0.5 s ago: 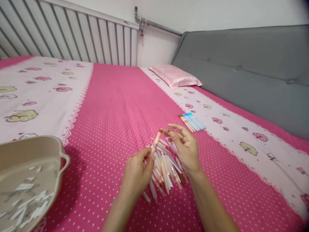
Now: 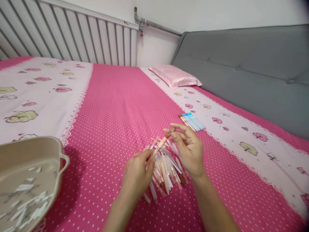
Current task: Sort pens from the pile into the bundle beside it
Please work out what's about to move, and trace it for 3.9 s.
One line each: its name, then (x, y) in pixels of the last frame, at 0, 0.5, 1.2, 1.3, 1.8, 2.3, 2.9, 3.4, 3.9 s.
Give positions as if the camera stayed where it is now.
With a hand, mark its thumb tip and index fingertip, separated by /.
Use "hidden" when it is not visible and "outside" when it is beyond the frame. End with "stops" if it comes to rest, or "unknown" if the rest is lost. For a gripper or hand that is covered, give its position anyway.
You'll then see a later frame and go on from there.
peach pen with brown end: (161, 144) (159, 144) (159, 145) (157, 143) (134, 134) (131, 134) (185, 120) (187, 126) (186, 126)
small brown pen topper: (172, 130) (167, 132) (166, 132) (163, 130) (126, 118) (121, 117) (181, 104) (180, 115) (179, 116)
left hand: (154, 158)/(157, 158) (155, 158)/(158, 156) (154, 157)/(156, 156) (154, 156)/(155, 153) (146, 148)/(143, 145) stops
right hand: (173, 133)/(171, 125) (171, 135)/(167, 126) (169, 137)/(168, 123) (168, 137)/(168, 122) (145, 156)/(144, 150) (142, 158)/(142, 153) (186, 133)/(187, 131) (192, 136)/(192, 135) (192, 134)/(191, 132)

